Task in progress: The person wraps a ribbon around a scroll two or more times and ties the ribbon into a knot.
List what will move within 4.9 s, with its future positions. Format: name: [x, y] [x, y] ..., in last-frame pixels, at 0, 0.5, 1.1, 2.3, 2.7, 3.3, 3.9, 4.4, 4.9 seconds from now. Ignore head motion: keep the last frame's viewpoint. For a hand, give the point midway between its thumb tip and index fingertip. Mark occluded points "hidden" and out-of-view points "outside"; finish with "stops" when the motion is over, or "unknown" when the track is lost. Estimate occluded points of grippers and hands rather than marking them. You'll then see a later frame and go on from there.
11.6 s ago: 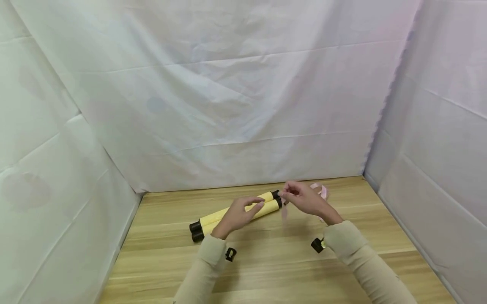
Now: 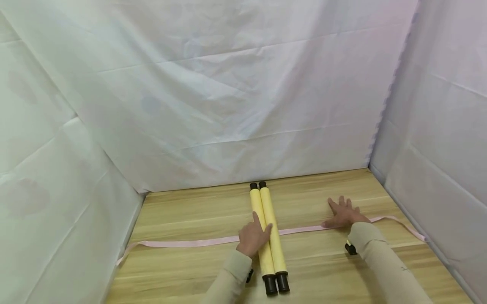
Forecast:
pink satin ribbon: [283, 232] [283, 232] [282, 232] [282, 229] [282, 227] [282, 229] [281, 228] [281, 219] [272, 211]
left hand: [262, 221] [248, 232] [248, 240] [241, 232] [241, 225] [243, 227] [249, 216] [254, 207] [262, 202]
right hand: [328, 213] [321, 212] [295, 231] [300, 224] [298, 220] [303, 225] [298, 219] [284, 212] [272, 211]

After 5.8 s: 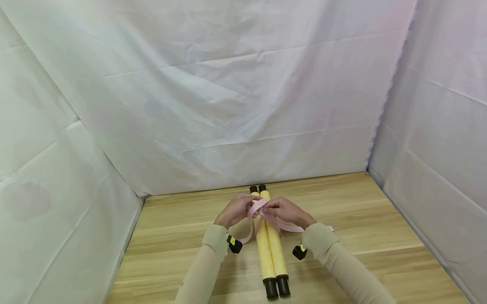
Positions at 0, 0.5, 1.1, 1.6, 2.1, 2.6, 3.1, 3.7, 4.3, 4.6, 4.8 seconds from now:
pink satin ribbon: [261, 208] [263, 212] [263, 212] [264, 213] [266, 214] [268, 218] [270, 223] [271, 223] [268, 224] stops
left hand: [261, 201] [262, 212] [259, 211] [258, 212] [264, 213] [264, 228] [263, 232] [264, 230] [261, 224] [257, 218] [256, 215]
right hand: [262, 213] [264, 211] [266, 210] [269, 212] [270, 212] [271, 213] [271, 213] [274, 213] [275, 213] [278, 210] [280, 206]

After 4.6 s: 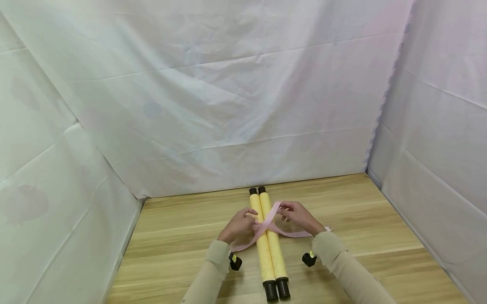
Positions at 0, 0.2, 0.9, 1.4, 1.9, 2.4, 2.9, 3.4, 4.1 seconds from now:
left hand: [256, 220] [255, 217] [248, 225] [245, 208] [243, 208] [236, 214] [216, 220] [251, 227] [257, 234]
right hand: [278, 211] [280, 208] [291, 197] [303, 194] [311, 197] [317, 198] [335, 202] [285, 208] [271, 219]

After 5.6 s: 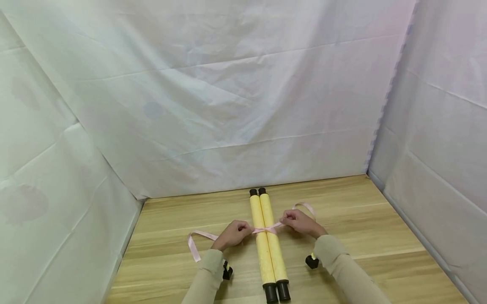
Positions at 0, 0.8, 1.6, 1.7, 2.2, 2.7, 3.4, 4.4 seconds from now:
left hand: [251, 235] [247, 237] [246, 235] [246, 235] [244, 238] [243, 238] [254, 225] [260, 225]

